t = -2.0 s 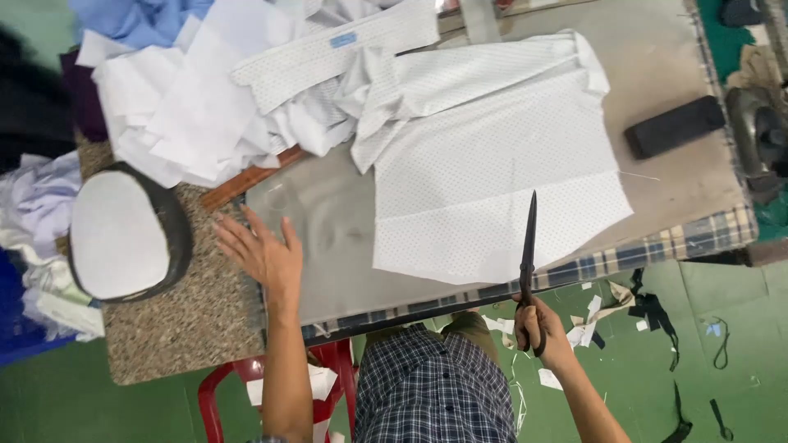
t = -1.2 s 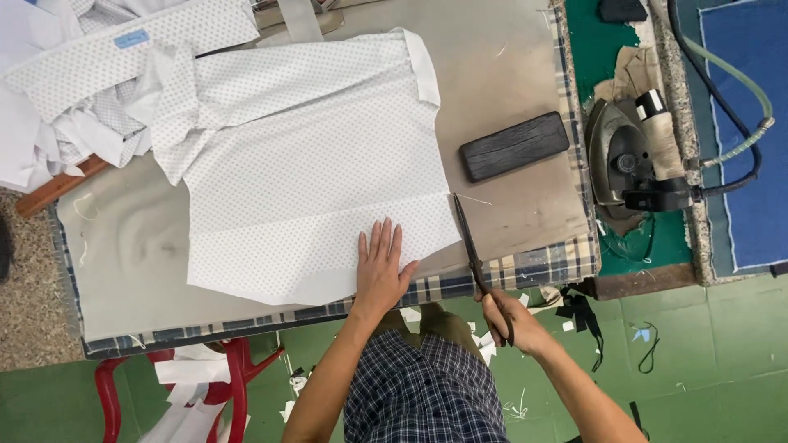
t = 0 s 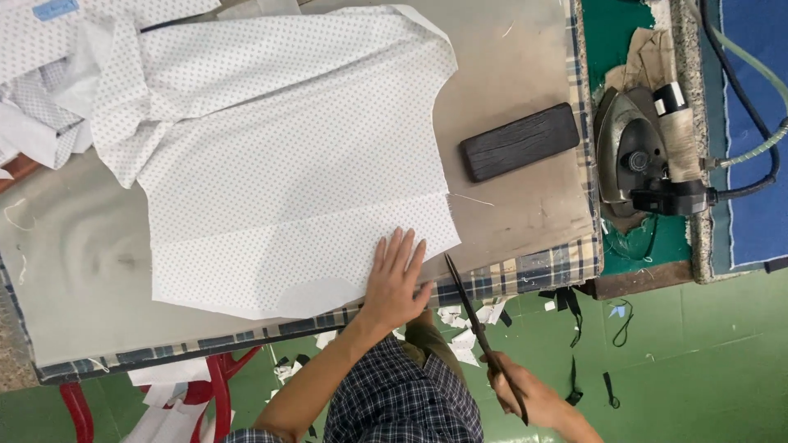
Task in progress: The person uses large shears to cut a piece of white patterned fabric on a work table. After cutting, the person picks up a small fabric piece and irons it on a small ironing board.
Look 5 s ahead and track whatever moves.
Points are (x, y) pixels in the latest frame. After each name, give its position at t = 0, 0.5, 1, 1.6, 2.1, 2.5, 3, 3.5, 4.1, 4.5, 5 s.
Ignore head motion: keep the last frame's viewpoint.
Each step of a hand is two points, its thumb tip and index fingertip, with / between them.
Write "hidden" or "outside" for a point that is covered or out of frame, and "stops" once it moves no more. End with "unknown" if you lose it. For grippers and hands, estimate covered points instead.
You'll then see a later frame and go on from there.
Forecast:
large black shears: (477, 327) (478, 308) (477, 304) (473, 291) (464, 269) (463, 270) (458, 249) (454, 244) (445, 216) (445, 212) (443, 205)
left hand: (435, 281)/(426, 241) (440, 246)/(442, 240) (444, 250)/(444, 245) (444, 252)/(445, 246) (444, 254)/(443, 247) (443, 254)/(443, 247) (434, 255)/(440, 249) (434, 254)/(439, 248) (430, 253)/(433, 248) stops
right hand: (492, 372)/(473, 364) (492, 351)/(472, 340) (480, 335)/(469, 330) (483, 335)/(469, 325) (463, 308)/(458, 308) (457, 309)/(461, 317) (455, 281)/(455, 275) (446, 273)/(449, 287) (436, 246)/(437, 269) (444, 241)/(441, 265) (431, 232)/(433, 255)

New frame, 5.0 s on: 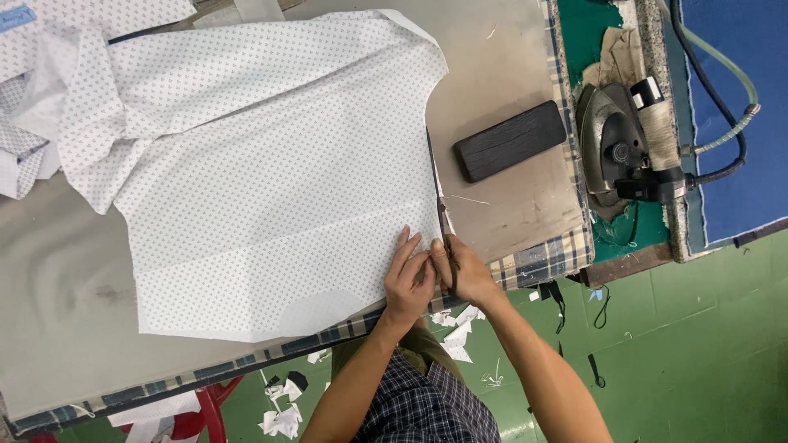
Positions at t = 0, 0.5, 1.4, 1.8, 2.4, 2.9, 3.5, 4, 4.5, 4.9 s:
large black shears: (442, 209) (448, 238) (556, 241) (482, 231) (377, 286) (236, 345) (229, 344) (191, 380) (141, 416) (155, 387)
white patterned shirt fabric: (278, 181) (278, 181) (278, 181) (278, 181) (278, 181) (278, 181) (243, 208) (2, 290) stops
black rectangular block: (510, 141) (510, 141) (529, 119) (537, 112) (537, 112) (537, 112) (537, 112) (537, 112) hidden hidden
thin white fabric strip: (448, 223) (448, 223) hidden hidden (232, 240) outside stops
left hand: (430, 255)/(432, 254) (429, 260)/(425, 250) (512, 148)/(484, 114) (354, 336)/(326, 329) (224, 250)/(231, 233) (105, 292)/(99, 283) (111, 178)/(95, 153) (52, 215)/(48, 194) (135, 344)/(122, 331) (126, 331)/(125, 328)
right hand: (434, 237)/(435, 259) (448, 265)/(437, 296) (559, 280)/(542, 302) (507, 280)/(482, 264) (396, 336)/(387, 307) (228, 396)/(240, 377) (212, 397)/(235, 372) (157, 442)/(194, 405) outside outside/(148, 410)

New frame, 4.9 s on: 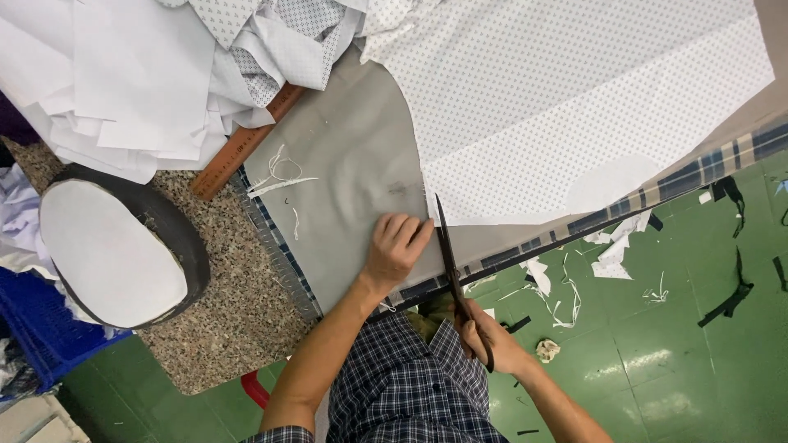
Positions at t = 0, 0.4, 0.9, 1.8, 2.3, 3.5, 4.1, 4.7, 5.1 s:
large black shears: (454, 279) (452, 274) (453, 275) (445, 234) (444, 223) (445, 189) (443, 173) (529, 240) (699, 316)
thin white fabric strip: hidden hidden hidden (428, 202) (427, 198) (423, 187) (422, 185) (343, 168) hidden
left hand: (428, 224)/(429, 221) (427, 222)/(428, 223) (425, 220)/(427, 224) (430, 220)/(429, 225) (430, 219)/(427, 226) (429, 219)/(429, 224) (427, 220)/(428, 224) (304, 190)/(292, 186) (509, 232)/(511, 225)
right hand: (462, 325)/(445, 304) (459, 321)/(446, 314) (458, 323)/(448, 317) (464, 272)/(436, 275) (463, 254)/(436, 269) (460, 216)/(459, 253) (456, 197)/(466, 236) (535, 280)/(528, 304) (715, 343)/(650, 318)

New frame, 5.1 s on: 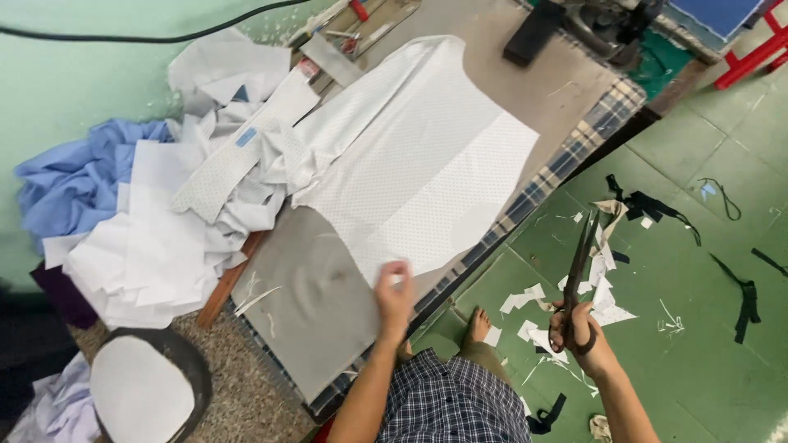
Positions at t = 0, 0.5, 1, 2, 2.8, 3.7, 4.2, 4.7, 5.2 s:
large black shears: (571, 285) (557, 281) (474, 323) (480, 245) (480, 253) (488, 227) (495, 213) (497, 216) (499, 205)
left hand: (408, 271)/(408, 266) (469, 263)/(456, 233) (434, 284)/(429, 239) (451, 256)/(458, 248) (452, 254)/(458, 246) (452, 255)/(459, 246) (454, 253)/(459, 241) (454, 251)/(461, 243) (460, 241)/(463, 233)
right hand: (584, 298)/(552, 304) (566, 314)/(555, 320) (495, 356)/(490, 370) (472, 264)/(453, 274) (462, 268)/(455, 284) (474, 242)/(461, 262) (479, 226)/(472, 245) (488, 229)/(473, 249) (489, 219)/(475, 238)

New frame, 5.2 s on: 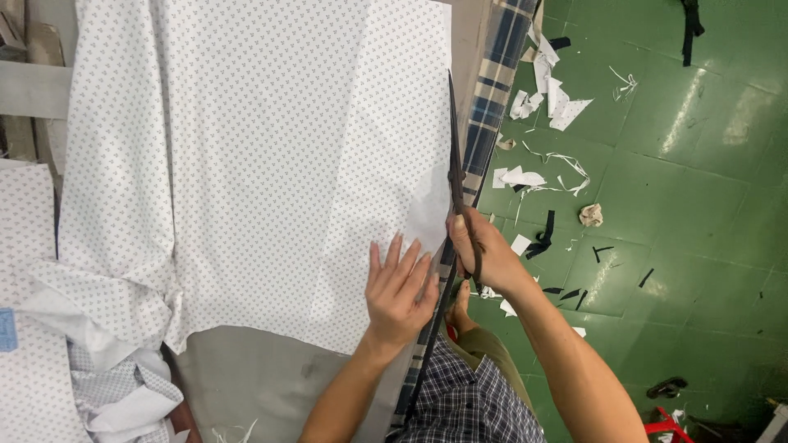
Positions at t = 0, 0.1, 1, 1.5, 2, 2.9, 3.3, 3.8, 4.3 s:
large black shears: (456, 176) (460, 176) (449, 150) (450, 126) (450, 118) outside outside (387, 12) (493, 3)
left hand: (436, 274)/(434, 256) (422, 190)/(417, 166) (414, 71)/(429, 25) (414, 72)/(427, 23) (414, 73)/(426, 21) (429, 77)/(424, 9) (513, 74)/(460, 67) (552, 197)/(531, 198) (467, 251)/(454, 249)
right hand: (456, 215)/(447, 238) (463, 217)/(448, 233) (443, 190)/(440, 213) (444, 163)/(436, 190) (439, 155)/(436, 185) (498, 38)/(519, 29) (436, 7)/outside (455, 15)/outside outside

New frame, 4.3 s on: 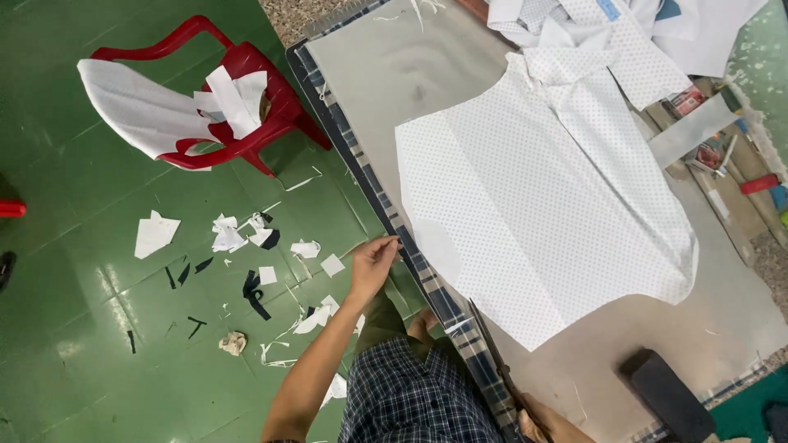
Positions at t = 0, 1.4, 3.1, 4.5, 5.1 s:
large black shears: (504, 370) (468, 329) (514, 400) (433, 275) (433, 273)
left hand: (394, 244)/(399, 239) (414, 176)/(399, 143) (399, 235)/(400, 228) (415, 222)/(416, 227) (415, 224)/(415, 227)
right hand: (514, 402)/(509, 390) (475, 361)/(462, 347) (527, 435)/(516, 427) (436, 309)/(425, 310) (435, 305)/(429, 315)

